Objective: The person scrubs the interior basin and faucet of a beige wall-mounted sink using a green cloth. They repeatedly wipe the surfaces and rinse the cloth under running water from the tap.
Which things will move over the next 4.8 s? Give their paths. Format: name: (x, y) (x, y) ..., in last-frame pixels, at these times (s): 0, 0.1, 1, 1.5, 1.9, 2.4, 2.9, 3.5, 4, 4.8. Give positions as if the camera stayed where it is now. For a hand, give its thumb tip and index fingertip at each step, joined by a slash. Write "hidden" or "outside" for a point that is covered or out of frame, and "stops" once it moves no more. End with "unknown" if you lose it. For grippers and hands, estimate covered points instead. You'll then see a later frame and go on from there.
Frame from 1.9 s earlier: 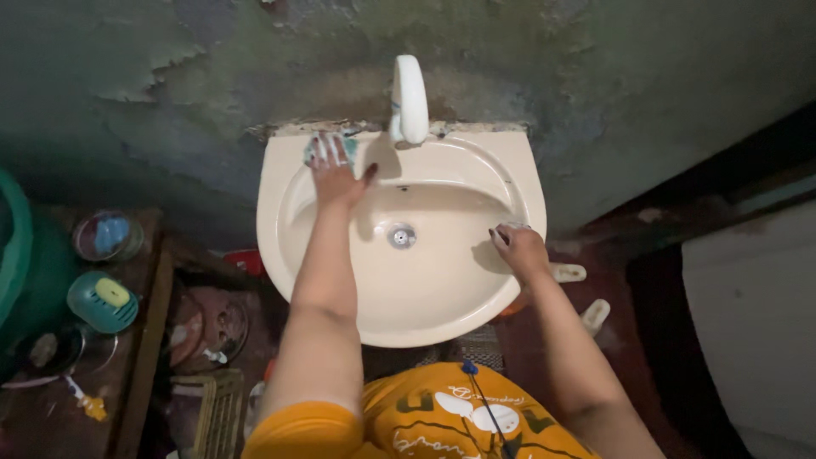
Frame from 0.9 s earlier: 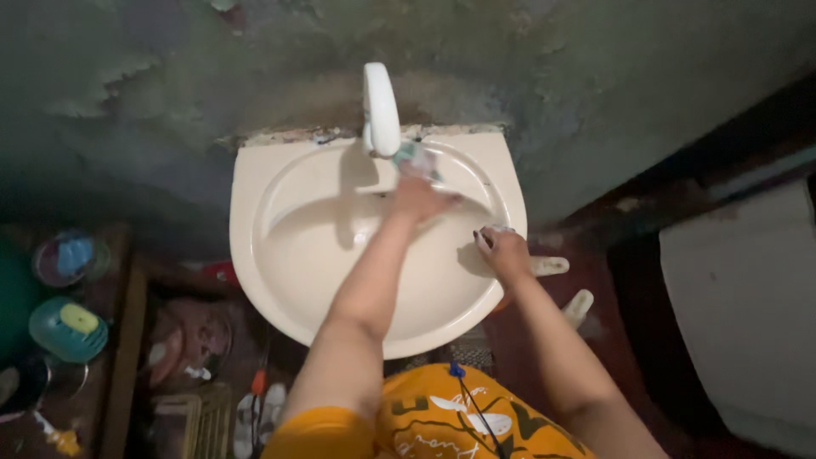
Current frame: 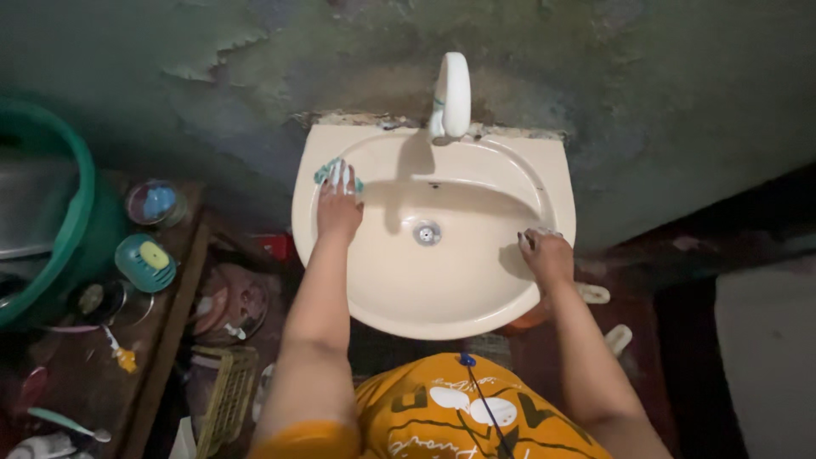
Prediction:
green scrubbing cloth: (338, 177) (332, 186) (436, 269) (446, 268) (445, 267) (464, 279) (467, 271) stops
left hand: (361, 205)/(348, 169) (348, 210)/(343, 177) (432, 270)/(433, 263) (428, 264)/(431, 254) (424, 275)/(423, 259) (449, 278)/(451, 249) (445, 270)/(449, 251) (442, 261)/(441, 243) (436, 258)/(436, 243) (445, 269)/(450, 251)
right hand: (520, 239)/(526, 237) (521, 237)/(526, 238) (474, 293)/(478, 275) (468, 276)/(464, 269) (474, 269)/(471, 263) (472, 272)/(468, 272) (467, 280)/(471, 256) stops

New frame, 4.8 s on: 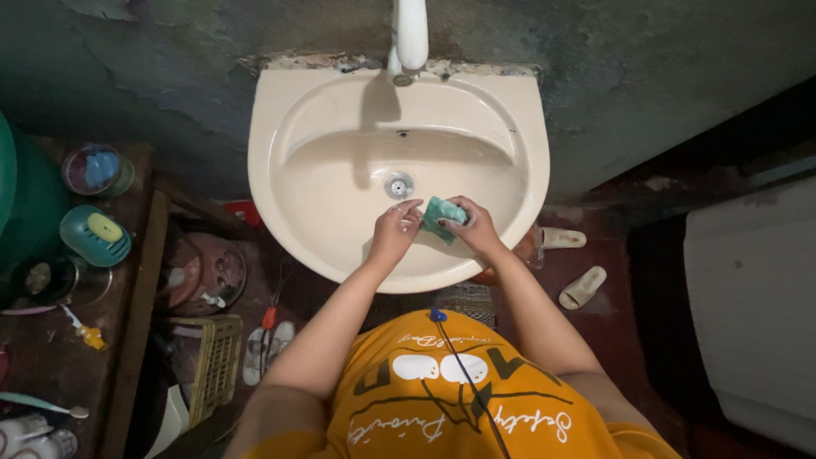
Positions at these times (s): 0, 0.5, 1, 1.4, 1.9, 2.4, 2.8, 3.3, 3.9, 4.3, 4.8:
left hand: (417, 220)/(422, 201) (415, 216)/(413, 190) (413, 215)/(409, 188) (417, 216)/(412, 196) (415, 219)/(414, 196) (411, 223)/(415, 205) (420, 228)/(419, 210) (416, 226)/(417, 209) (418, 223)/(425, 201) stops
right hand: (444, 224)/(445, 207) (444, 225)/(445, 207) (440, 228)/(440, 209) (441, 232)/(439, 215) (440, 232)/(438, 216) (441, 233)/(439, 217) (443, 227)/(438, 215) (436, 233)/(431, 218) stops

